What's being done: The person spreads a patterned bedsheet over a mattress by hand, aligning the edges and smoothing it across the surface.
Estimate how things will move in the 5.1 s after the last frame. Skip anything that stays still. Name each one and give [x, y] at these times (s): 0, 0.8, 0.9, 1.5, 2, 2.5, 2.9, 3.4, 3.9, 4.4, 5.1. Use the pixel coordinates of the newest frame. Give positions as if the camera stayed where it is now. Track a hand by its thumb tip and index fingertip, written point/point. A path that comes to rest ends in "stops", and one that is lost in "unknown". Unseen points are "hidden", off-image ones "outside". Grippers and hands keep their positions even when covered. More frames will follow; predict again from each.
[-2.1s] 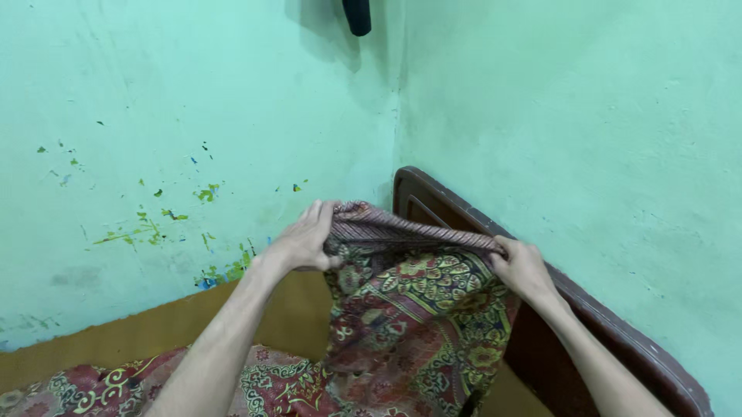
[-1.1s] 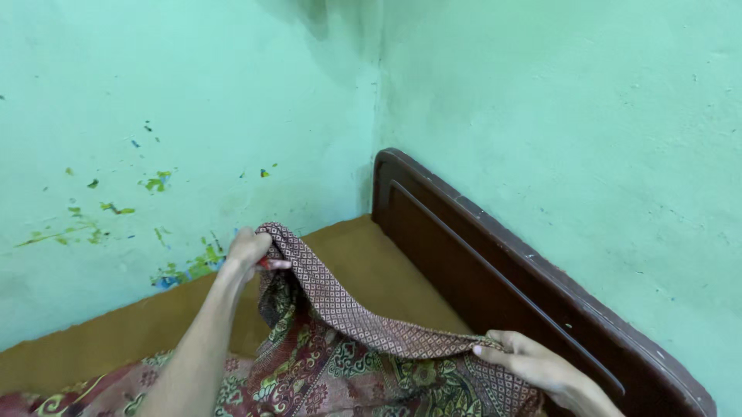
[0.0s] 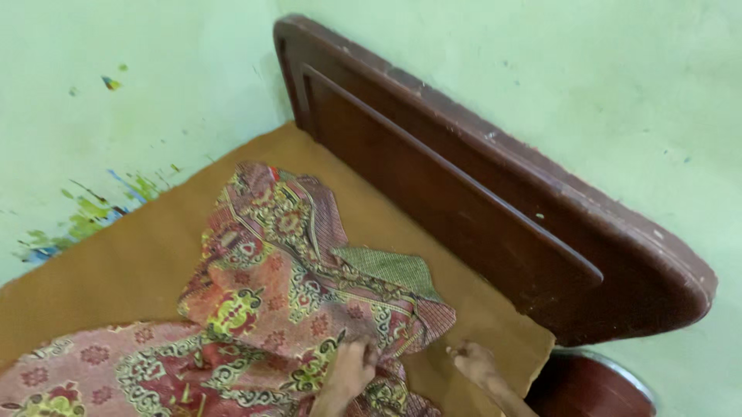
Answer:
red floral patterned bedsheet: [267, 319] [277, 352] [272, 362] outside [293, 392] [310, 399] [290, 389] [366, 368] [373, 321] [398, 334] [462, 362]
left hand: [374, 356]/[375, 344] [385, 323]/[383, 326] [406, 300]/[398, 316] [438, 365]/[440, 370] [463, 352]/[484, 333] [505, 298]/[526, 240] [480, 267]/[482, 273] [406, 227]/[398, 221] [575, 392]/[556, 386] [506, 286]/[495, 286] [488, 290]/[471, 288]
right hand: [452, 349]/[456, 352] [491, 292]/[477, 298] [515, 264]/[490, 283] [520, 329]/[457, 340] outside/[539, 381] [556, 376]/[543, 369] outside/[490, 406] outside outside [594, 379]/[601, 381] [572, 358]/[583, 350]

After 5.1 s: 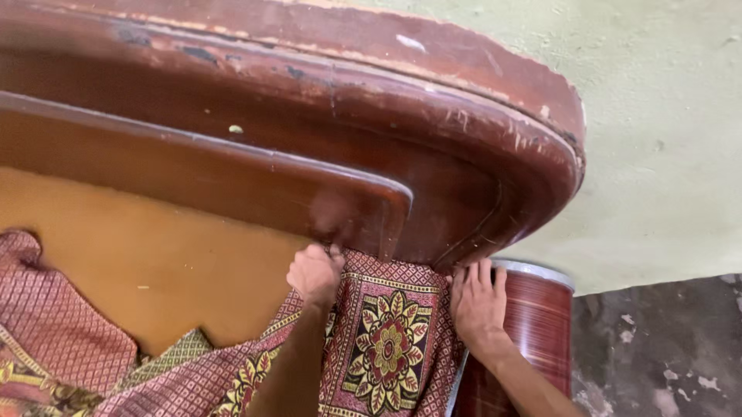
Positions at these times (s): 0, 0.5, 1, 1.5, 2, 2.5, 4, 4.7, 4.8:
red floral patterned bedsheet: [336, 365] [351, 343] [281, 375] [298, 348] [316, 350] [289, 351] outside outside outside
left hand: [338, 249]/[320, 257] [339, 249]/[318, 257] [289, 281]/[278, 288] [282, 247]/[255, 249] [292, 257]/[231, 254] [398, 286]/[376, 258] [322, 372]/[314, 352] [135, 359]/[137, 352] [101, 329]/[92, 330]
right hand: [454, 284]/[463, 264] [441, 275]/[448, 273] [369, 349]/[391, 305] [363, 325]/[385, 271] [402, 318]/[413, 285] [396, 305]/[429, 267] [395, 339]/[423, 286] [259, 305]/[243, 262] [254, 302]/[236, 251]

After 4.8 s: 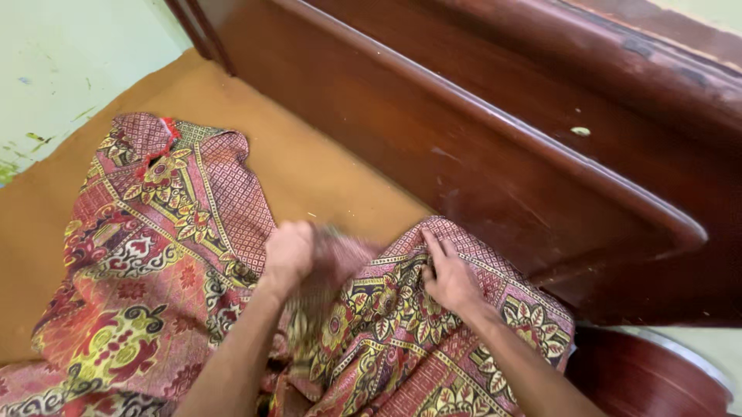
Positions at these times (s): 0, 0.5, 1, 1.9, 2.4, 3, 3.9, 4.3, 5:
red floral patterned bedsheet: [243, 313] [253, 273] [266, 262] [285, 270] [280, 267] [289, 263] [255, 345] outside outside
left hand: [311, 243]/[304, 241] [332, 168]/[303, 126] [385, 218]/[365, 197] [374, 208]/[358, 185] [383, 212]/[358, 193] [397, 201]/[374, 178] outside outside outside
right hand: [428, 271]/[430, 224] [407, 279]/[436, 234] [404, 287]/[435, 250] [404, 280]/[436, 250] [408, 268]/[441, 249] [438, 275]/[469, 247] outside/[486, 388] outside outside

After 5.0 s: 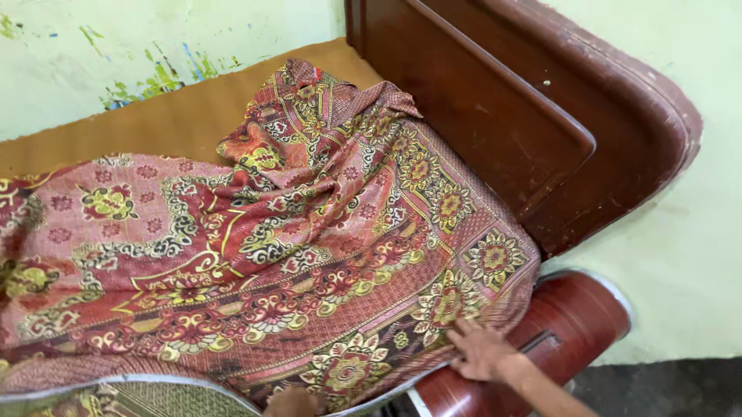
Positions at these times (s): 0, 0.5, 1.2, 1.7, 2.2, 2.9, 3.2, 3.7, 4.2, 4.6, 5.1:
red floral patterned bedsheet: [267, 249] [194, 258] [163, 250] [112, 286] [134, 303] outside [10, 322] outside outside outside hidden
left hand: [317, 399]/[307, 398] [214, 377]/[207, 354] [23, 380]/[43, 343] [31, 414]/[36, 391] outside outside outside outside outside outside unknown
right hand: [453, 361]/[451, 336] [339, 339]/[353, 322] [193, 363]/[204, 351] outside/[107, 394] outside outside outside outside outside outside unknown

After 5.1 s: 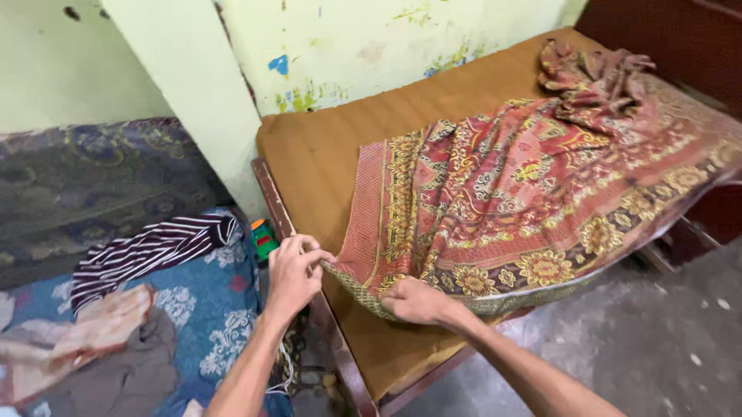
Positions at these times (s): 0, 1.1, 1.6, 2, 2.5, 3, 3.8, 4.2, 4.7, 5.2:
red floral patterned bedsheet: [522, 191] [489, 153] [462, 157] [412, 185] [396, 245] [374, 268] [374, 272] [423, 261] [403, 273] [369, 261]
left hand: [319, 268]/[329, 259] [385, 236]/[392, 204] [374, 206]/[377, 206] [304, 245]/[330, 223] [290, 287]/[304, 268] [329, 309]/[354, 281] [341, 230]/[341, 219] [366, 237]/[365, 222] [354, 219]/[356, 224] [292, 177]/[298, 182]
right hand: [387, 302]/[401, 309] [486, 255]/[495, 236] [473, 317]/[480, 318] [372, 344]/[393, 376] outside [372, 396]/[400, 410] [359, 358]/[397, 376] [347, 263]/[375, 252] [335, 265]/[364, 258] [293, 208]/[302, 210]

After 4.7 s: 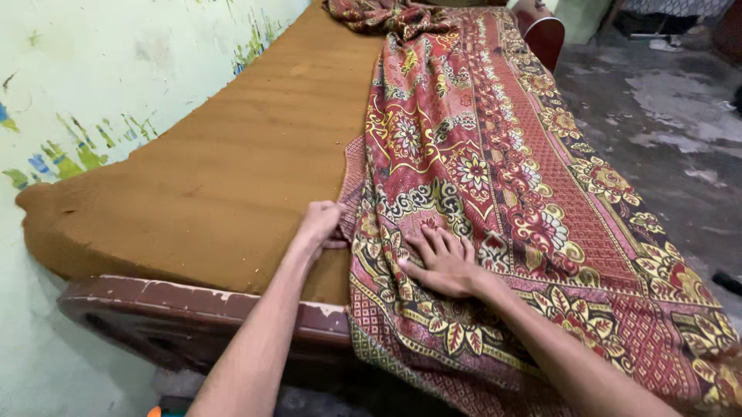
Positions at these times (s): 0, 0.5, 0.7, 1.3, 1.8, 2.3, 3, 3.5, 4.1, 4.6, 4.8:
red floral patterned bedsheet: [487, 191] [496, 171] [457, 154] [391, 126] [433, 95] [440, 83] [350, 81] [318, 89] [284, 90] [291, 119] [285, 115]
left hand: [343, 206]/[347, 215] [225, 185]/[239, 190] [158, 188]/[174, 193] [201, 189]/[206, 201] [277, 174]/[284, 176] [320, 137]/[321, 155] [142, 116]/[164, 142] [160, 133]/[171, 142] outside [65, 134]/[32, 105] [121, 158]/[80, 135]
right hand: [400, 262]/[409, 233] [292, 211]/[306, 209] [222, 199]/[241, 214] [240, 181]/[260, 189] [320, 154]/[319, 157] [371, 144]/[379, 156] [177, 108]/[191, 138] [182, 88]/[187, 108] [63, 157]/[88, 165] [49, 296]/[31, 286] [83, 248]/[83, 251]

